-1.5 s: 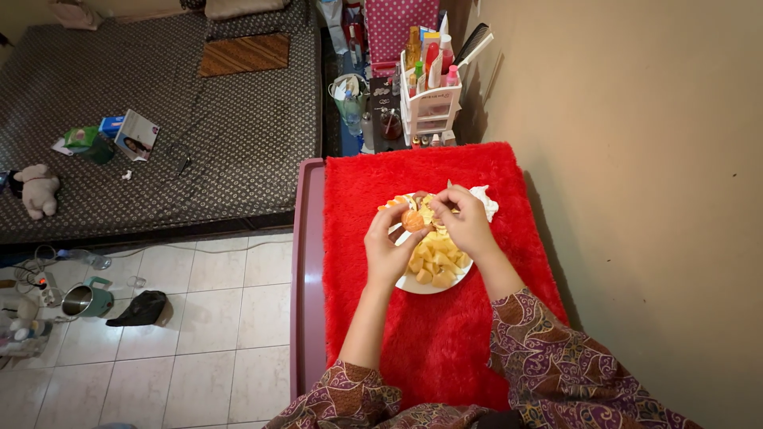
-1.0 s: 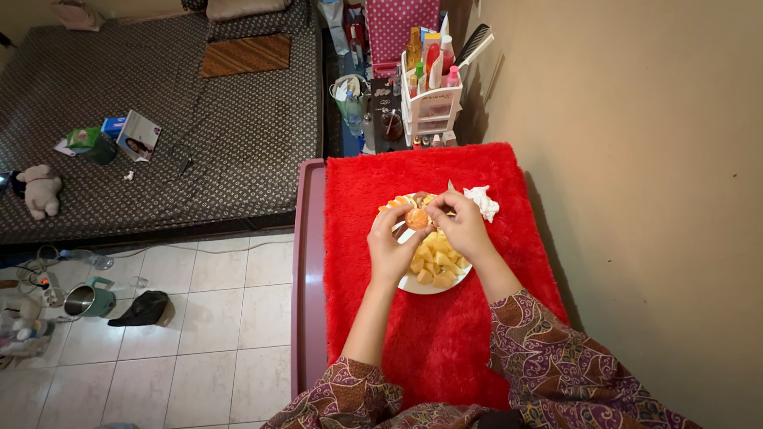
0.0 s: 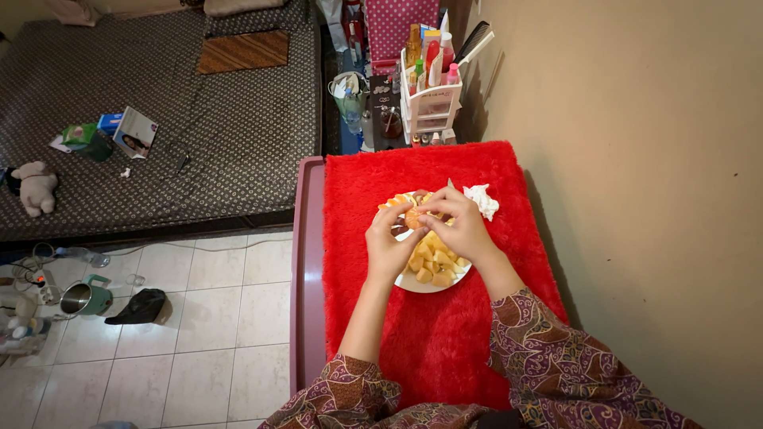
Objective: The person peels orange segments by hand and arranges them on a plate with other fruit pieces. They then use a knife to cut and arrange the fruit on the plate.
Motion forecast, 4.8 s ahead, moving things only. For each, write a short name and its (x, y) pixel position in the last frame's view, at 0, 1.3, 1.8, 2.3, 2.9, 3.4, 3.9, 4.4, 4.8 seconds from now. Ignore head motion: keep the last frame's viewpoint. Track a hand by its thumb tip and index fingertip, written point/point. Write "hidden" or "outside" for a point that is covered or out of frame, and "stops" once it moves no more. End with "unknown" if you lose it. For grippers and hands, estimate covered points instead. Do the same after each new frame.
left hand: (427, 228)/(412, 205) (424, 232)/(417, 206) (405, 217)/(401, 198) (398, 215)/(405, 201) (409, 215)/(413, 198) stops
right hand: (423, 219)/(419, 209) (439, 204)/(440, 203) (455, 196)/(457, 199) (447, 207)/(445, 200) (422, 220)/(424, 211) (423, 223)/(426, 217) (424, 212)/(423, 202) (431, 212)/(424, 206) (427, 217)/(421, 204)

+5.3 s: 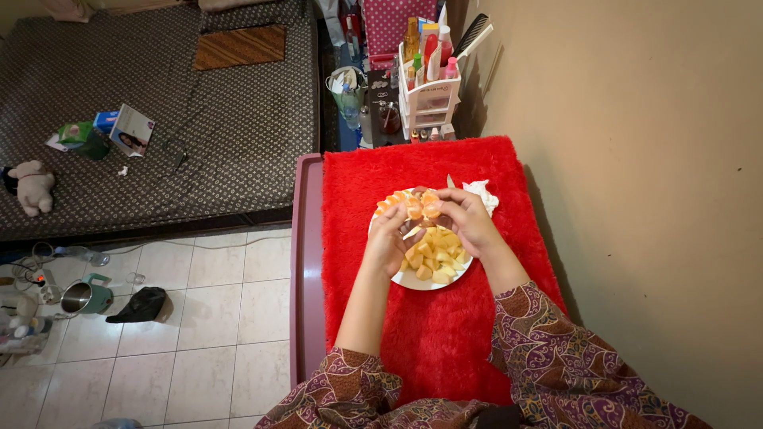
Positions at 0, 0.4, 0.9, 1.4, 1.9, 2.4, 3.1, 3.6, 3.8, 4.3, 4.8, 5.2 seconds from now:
peeled orange: (422, 206) (406, 217) (421, 212) (420, 210) (417, 209) (419, 213) (418, 221) (415, 220) (417, 220) (418, 219) (415, 213) (417, 212)
right hand: (441, 202)/(431, 196) (413, 226)/(414, 216) (425, 203)/(426, 204) (431, 198)/(429, 202) (445, 193)/(447, 193) (435, 211)/(433, 202) (429, 221)/(431, 215) (429, 219)/(431, 215) (431, 218)/(432, 213) (430, 220)/(435, 215) (446, 194)/(452, 189) (429, 211)/(427, 204)

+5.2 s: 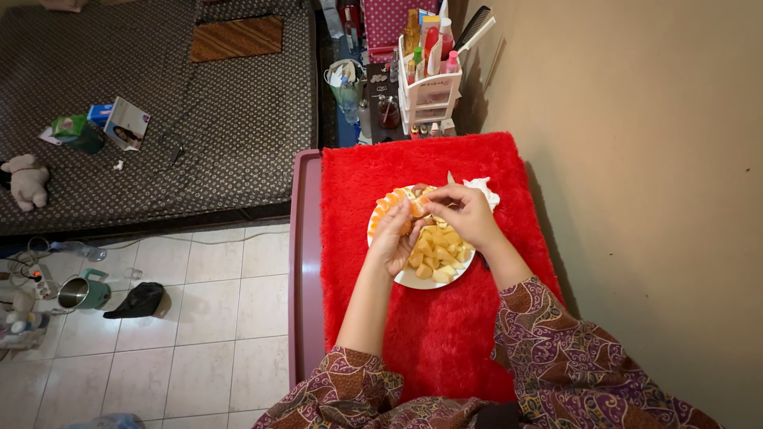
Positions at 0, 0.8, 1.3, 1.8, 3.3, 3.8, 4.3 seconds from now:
peeled orange: (417, 209) (385, 211) (375, 215) (377, 218) (386, 234) stops
pile of fruit peels: (437, 205) (437, 205) (418, 203) (427, 205) (436, 199) stops
left hand: (404, 198)/(418, 198) (374, 202)/(385, 202) (360, 211)/(370, 208) (364, 214)/(373, 212) (373, 232)/(382, 229) stops
right hand: (430, 207)/(427, 200) (447, 203)/(443, 195) (409, 210)/(412, 191) (421, 209)/(426, 197) (453, 212)/(458, 205) (444, 212)/(449, 190) (453, 209)/(450, 202)

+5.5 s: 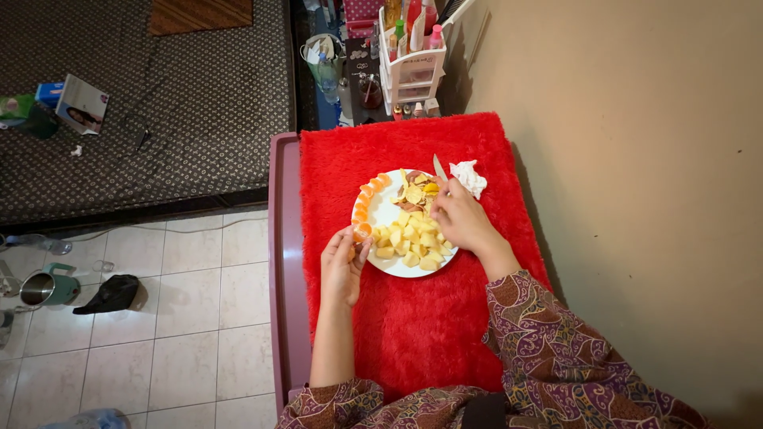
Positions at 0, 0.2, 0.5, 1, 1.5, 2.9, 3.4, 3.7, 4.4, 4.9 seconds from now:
peeled orange: (361, 232) (360, 233) (359, 234) (360, 234) (361, 234) (370, 201) (351, 201) (350, 207) (357, 208) (366, 203)
left hand: (347, 230)/(358, 228) (347, 230)/(358, 227) (345, 231)/(356, 228) (345, 233)/(355, 229) (348, 232)/(357, 228) (369, 204)/(372, 196) (350, 198)/(354, 193) (351, 204)/(356, 197) (359, 206)/(362, 199) (366, 203)/(369, 195)
right hand: (434, 212)/(437, 214) (435, 189)/(440, 189) (436, 222)/(432, 220) (445, 219)/(434, 219) (436, 230)/(434, 221) (381, 207)/(377, 196) (391, 190)/(396, 177) (386, 174)/(385, 168) (384, 176)/(381, 170) (375, 204)/(369, 192)

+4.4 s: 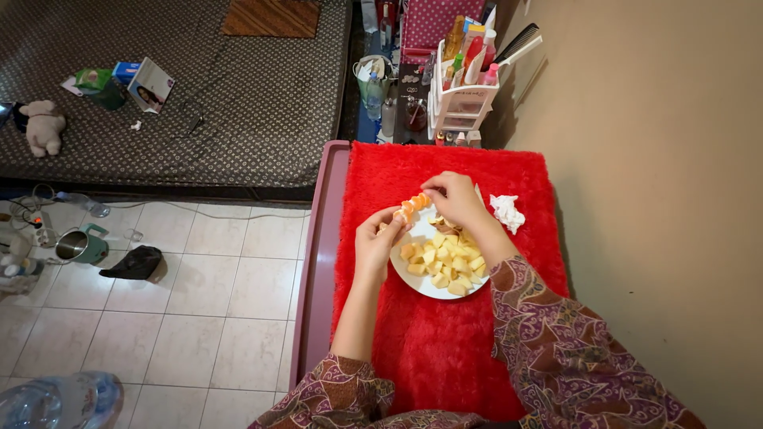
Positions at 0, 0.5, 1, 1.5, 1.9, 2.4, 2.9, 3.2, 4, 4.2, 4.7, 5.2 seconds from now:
peeled orange: (397, 218) (407, 215) (409, 215) (409, 213) (391, 213) (391, 215) (396, 215) (401, 217) (375, 212) (375, 216) (382, 217) (393, 223)
orange segment: hidden hidden hidden hidden hidden hidden hidden hidden (413, 206) (414, 225) (410, 232) (410, 233)
left hand: (400, 216)/(403, 210) (408, 215)/(411, 208) (410, 213)/(413, 208) (411, 209)/(414, 206) (391, 206)/(394, 203) (395, 212)/(396, 206) (400, 213)/(401, 208) (407, 213)/(407, 208) (382, 206)/(380, 202) (381, 212)/(379, 207) (389, 214)/(387, 209) (402, 217)/(400, 214)
right hand: (427, 192)/(425, 187) (416, 216)/(412, 204) (420, 217)/(421, 211) (418, 213)/(422, 207) (421, 202)/(427, 196) (415, 204)/(414, 198) (418, 203)/(410, 195) (412, 216)/(407, 207) (417, 210)/(420, 205) (415, 224)/(413, 216) (410, 227)/(419, 218) (412, 217)/(404, 211)

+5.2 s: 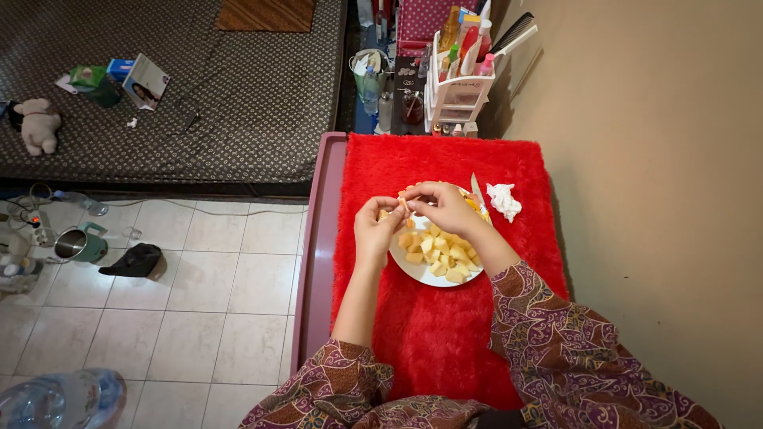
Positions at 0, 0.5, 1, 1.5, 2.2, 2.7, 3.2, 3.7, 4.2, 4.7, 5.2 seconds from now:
peeled orange: (392, 211) (383, 210) (397, 203) (417, 203) (419, 221) (421, 218) (395, 208) (393, 210) (399, 209) (410, 205) (411, 204)
orange segment: (403, 204) (414, 206) (415, 214) (415, 211) (415, 207) (415, 207) (415, 207) (415, 207) (415, 207) hidden hidden
orange segment: hidden hidden hidden hidden hidden hidden (436, 198) (420, 199) (417, 201) hidden hidden
left hand: (401, 205)/(399, 202) (381, 202)/(377, 183) (402, 211)/(393, 197) (426, 216)/(413, 192) (430, 231)/(423, 207) (429, 228)/(423, 206) (401, 213)/(392, 196) (401, 216)/(388, 199) (402, 216)/(394, 200) (413, 208)/(410, 196) (407, 206)/(409, 198)
right hand: (410, 204)/(403, 199) (414, 207)/(415, 201) (416, 204)/(419, 201) (431, 200)/(426, 193) (429, 213)/(424, 208) (432, 213)/(426, 208) (441, 196)/(436, 189) (420, 195)/(423, 194) (423, 188)/(423, 183) (420, 205)/(414, 194) (421, 206)/(421, 200)

